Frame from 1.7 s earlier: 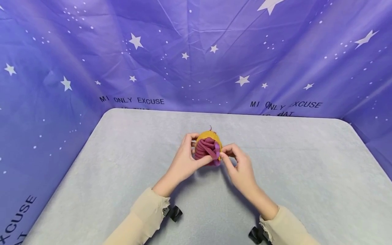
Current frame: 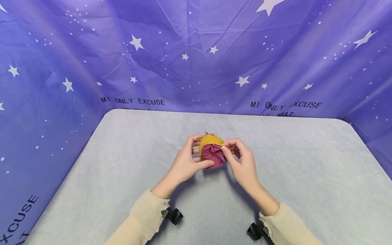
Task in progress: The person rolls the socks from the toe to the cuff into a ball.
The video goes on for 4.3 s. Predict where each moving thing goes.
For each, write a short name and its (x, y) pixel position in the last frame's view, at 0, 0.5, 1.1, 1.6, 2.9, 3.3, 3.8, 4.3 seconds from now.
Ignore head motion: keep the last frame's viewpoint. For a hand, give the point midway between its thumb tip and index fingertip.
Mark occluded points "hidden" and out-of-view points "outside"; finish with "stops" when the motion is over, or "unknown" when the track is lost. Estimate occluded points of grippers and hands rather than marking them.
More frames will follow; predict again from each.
purple and yellow sock bundle: (213, 151) (207, 148) (207, 148) (202, 148) (204, 150) (201, 150) (209, 150) (215, 151)
left hand: (211, 149) (207, 145) (207, 145) (204, 147) (208, 146) (204, 145) (208, 147) (213, 149)
right hand: (225, 147) (226, 152) (226, 154) (222, 155) (219, 157) (217, 162) (223, 155) (228, 151)

